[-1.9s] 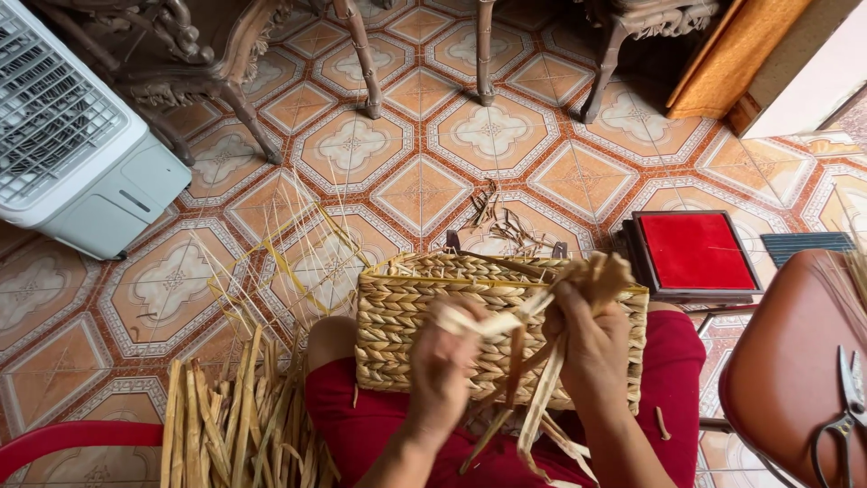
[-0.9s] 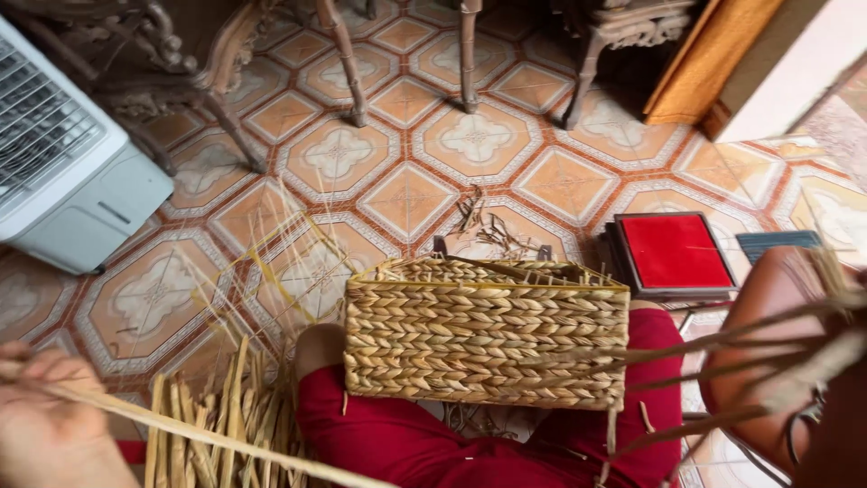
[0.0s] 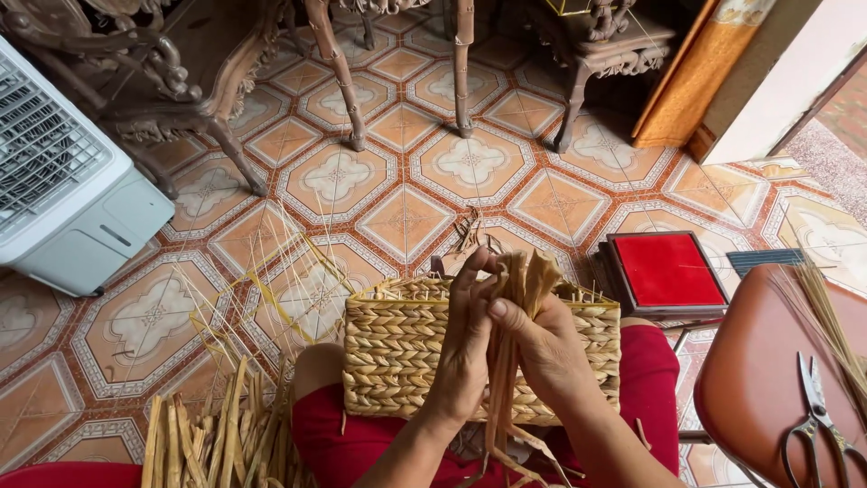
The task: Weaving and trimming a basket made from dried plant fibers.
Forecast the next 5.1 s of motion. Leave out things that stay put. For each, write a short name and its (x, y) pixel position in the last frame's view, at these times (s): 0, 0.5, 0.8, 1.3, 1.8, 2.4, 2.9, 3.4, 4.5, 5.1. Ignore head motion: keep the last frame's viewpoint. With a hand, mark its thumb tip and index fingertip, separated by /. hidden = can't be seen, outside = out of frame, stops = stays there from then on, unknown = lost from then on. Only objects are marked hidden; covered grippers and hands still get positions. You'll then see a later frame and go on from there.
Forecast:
bunch of dried fiber strips: (512, 325) (586, 309) (501, 372) (499, 381) (501, 377) (489, 379) (494, 381) (504, 401) (483, 372) (490, 375)
large metal scissors: (818, 413) (818, 413) (818, 413) (818, 413) (818, 413) (818, 413) (818, 413) (818, 413) (629, 429) (538, 392)
left hand: (474, 301)/(501, 264) (421, 429)/(423, 417) (438, 431)/(429, 331) (519, 383)/(529, 379) (521, 374)/(531, 377) (520, 378)/(517, 369) (520, 375)/(516, 366) (518, 402)/(517, 414) (502, 372)/(509, 382) (515, 376)/(524, 387)
right hand: (500, 304)/(485, 294) (659, 233)/(646, 231) (520, 327)/(512, 324) (567, 339)/(573, 312) (584, 330)/(577, 312) (543, 352)/(539, 344) (534, 351)/(527, 348) (624, 325)/(610, 339) (635, 423)/(633, 388) (526, 435)/(537, 385)

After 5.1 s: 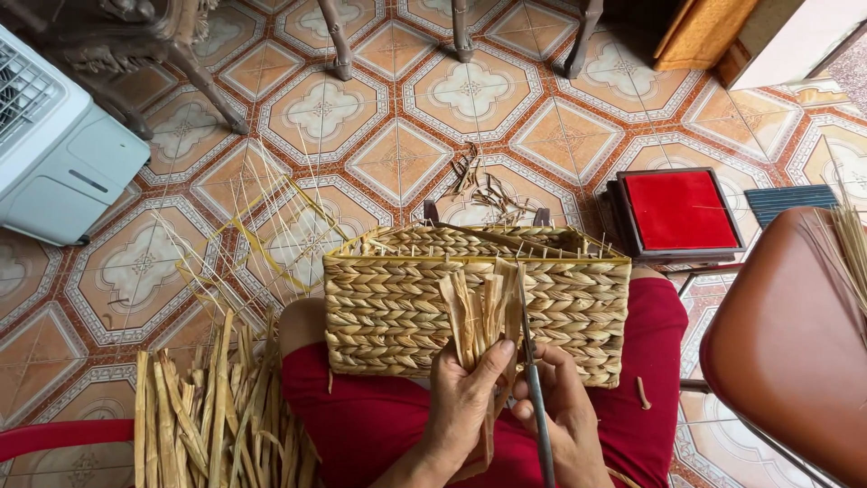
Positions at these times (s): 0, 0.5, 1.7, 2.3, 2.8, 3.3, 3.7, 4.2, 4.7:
bunch of dried fiber strips: (478, 342) (480, 344) (429, 345) (459, 337) (494, 360) (473, 351) (482, 351) (453, 333) (467, 339)
large metal scissors: (530, 359) (531, 356) (626, 370) (630, 296) (581, 298) (578, 296) (564, 290) (561, 317) (512, 346)
left hand: (505, 345)/(514, 355) (501, 344)/(514, 351) (467, 371)/(476, 346) (491, 353)/(498, 350) (519, 365)/(523, 330) (497, 349)/(506, 350) (508, 358)/(514, 357) (475, 330)/(480, 332) (491, 331)/(501, 324)
right hand: (515, 403)/(530, 349) (523, 397)/(530, 353) (688, 455)/(638, 359) (620, 372)/(624, 309) (546, 329)/(574, 293) (541, 323)/(564, 291) (534, 324)/(559, 285) (544, 341)/(565, 303) (491, 376)/(512, 332)

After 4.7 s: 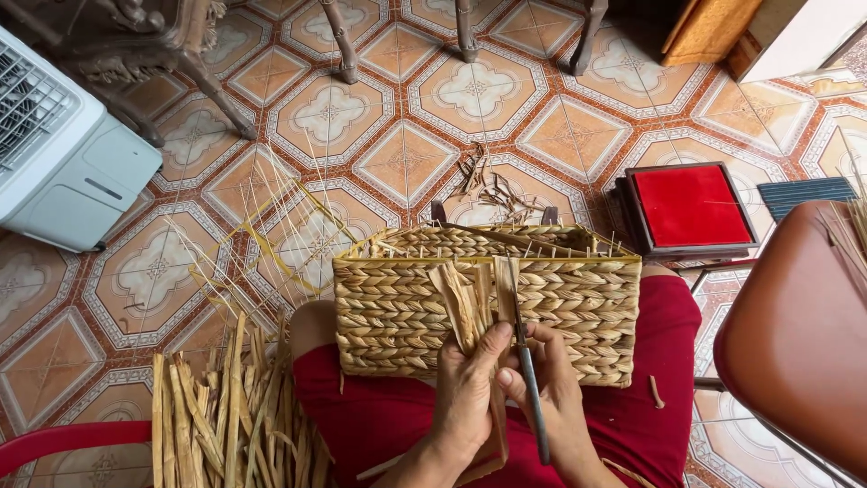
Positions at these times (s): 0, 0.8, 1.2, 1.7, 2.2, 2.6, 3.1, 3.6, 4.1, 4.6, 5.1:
bunch of dried fiber strips: (477, 336) (435, 332) (438, 329) (449, 331) (456, 328) (464, 324) (508, 355) (486, 343) (493, 351) (462, 327) (480, 331)
large metal scissors: (522, 342) (632, 326) (639, 337) (636, 348) (634, 354) (641, 285) (586, 284) (592, 280) (599, 274) (576, 311) (525, 331)
left hand: (500, 327)/(511, 320) (468, 337)/(468, 342) (476, 357)/(477, 351) (484, 361)/(484, 357) (491, 359)/(490, 354) (501, 341)/(509, 326) (536, 355)/(535, 318) (509, 340)/(520, 336) (524, 358)/(524, 365) (491, 328)/(495, 328) (504, 324)/(511, 319)
right hand: (501, 372)/(521, 329) (637, 379)/(627, 304) (690, 408)/(634, 327) (679, 417)/(627, 335) (678, 419)/(624, 342) (621, 359)/(619, 288) (544, 327)/(574, 275) (562, 320)/(588, 274) (553, 316)/(579, 270) (550, 333)/(568, 295) (500, 367)/(520, 322)

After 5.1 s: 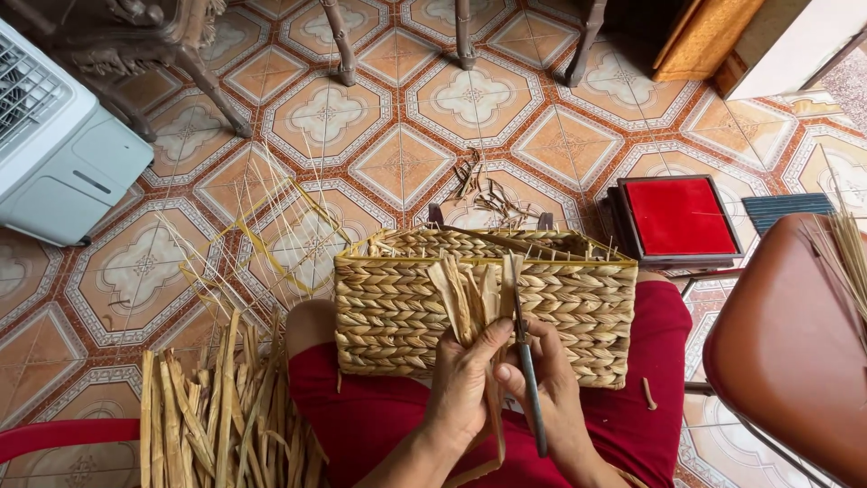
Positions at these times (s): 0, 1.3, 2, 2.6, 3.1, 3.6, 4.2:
bunch of dried fiber strips: (477, 332) (438, 335) (443, 337) (491, 335) (495, 343) (497, 344) (495, 352)
large metal scissors: (522, 332) (644, 314) (630, 346) (594, 292) (567, 280) (550, 300) (585, 285)
left hand: (502, 325)/(509, 320) (473, 348)/(474, 346) (480, 363)/(478, 359) (528, 343)/(532, 317) (506, 335)/(526, 328) (513, 340)/(527, 321) (516, 350)/(520, 345)
right hand: (497, 368)/(516, 324) (663, 385)/(634, 289) (678, 413)/(627, 334) (555, 343)/(575, 283) (539, 314)/(553, 275) (527, 334)/(555, 286) (559, 319)/(583, 279)

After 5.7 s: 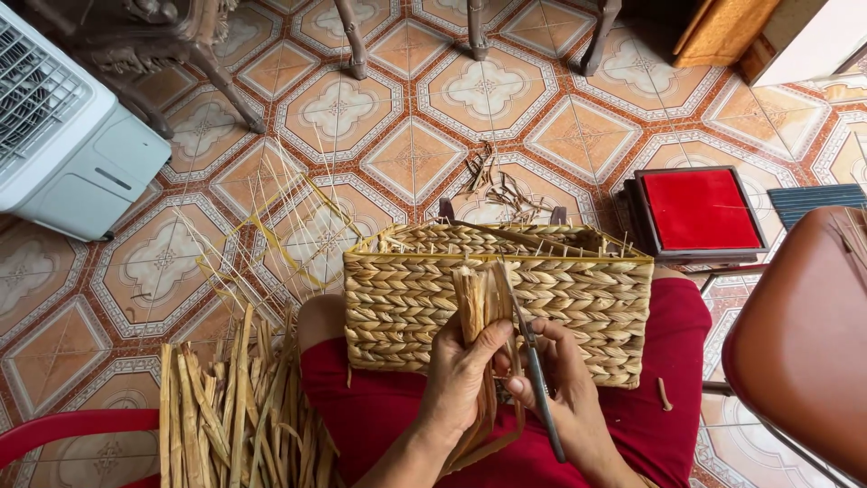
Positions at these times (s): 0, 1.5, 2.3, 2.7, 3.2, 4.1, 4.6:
bunch of dried fiber strips: (484, 336) (447, 343) (455, 345) (456, 343) (458, 345) (524, 337) (489, 342)
large metal scissors: (528, 339) (644, 323) (637, 344) (635, 349) (637, 349) (577, 304) (584, 283)
left hand: (504, 327)/(505, 327) (485, 355)/(479, 355) (492, 359)/(496, 349) (495, 360)/(500, 344) (498, 363)/(501, 345) (531, 348)/(536, 299) (519, 347)/(521, 337)
right hand: (509, 379)/(530, 326) (708, 388)/(652, 302) (699, 410)/(637, 326) (693, 418)/(640, 331) (699, 420)/(641, 337) (532, 345)/(573, 293) (544, 319)/(568, 286)

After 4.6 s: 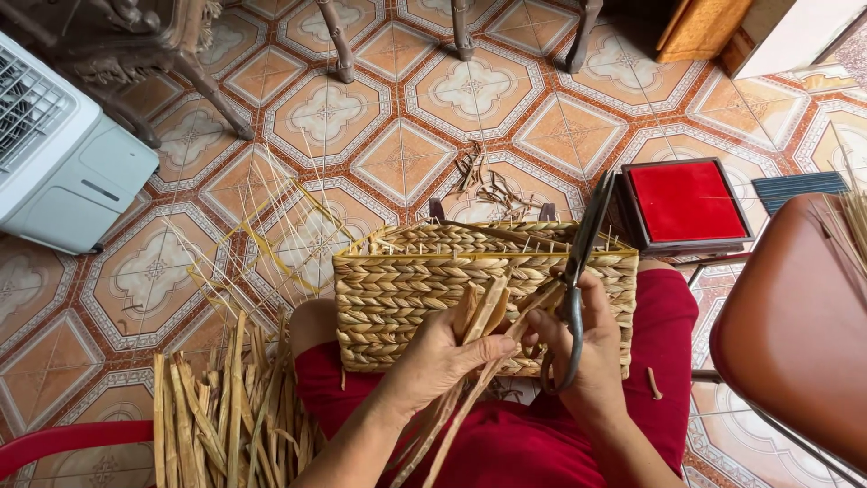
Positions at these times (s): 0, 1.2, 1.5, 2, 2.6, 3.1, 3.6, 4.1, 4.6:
bunch of dried fiber strips: (481, 339) (470, 335) (471, 335) (443, 337) (443, 341) (445, 343) (450, 344) (462, 330) (498, 325)
large metal scissors: (572, 278) (513, 335) (513, 333) (628, 290) (632, 325) (627, 332) (627, 342) (635, 309) (541, 299)
left hand: (510, 343)/(512, 333) (493, 321)/(496, 323) (496, 321)/(497, 324) (475, 335)/(481, 334) (483, 355)/(485, 352) (484, 357)/(484, 356) (490, 356)/(490, 358) (501, 328)/(507, 320) (504, 333)/(505, 284)
right hand: (534, 314)/(556, 281) (491, 366)/(510, 321) (494, 368)/(509, 329) (630, 356)/(622, 285) (673, 393)/(629, 301) (680, 397)/(631, 314) (676, 403)/(630, 326) (610, 366)/(614, 305) (508, 333)/(536, 287)

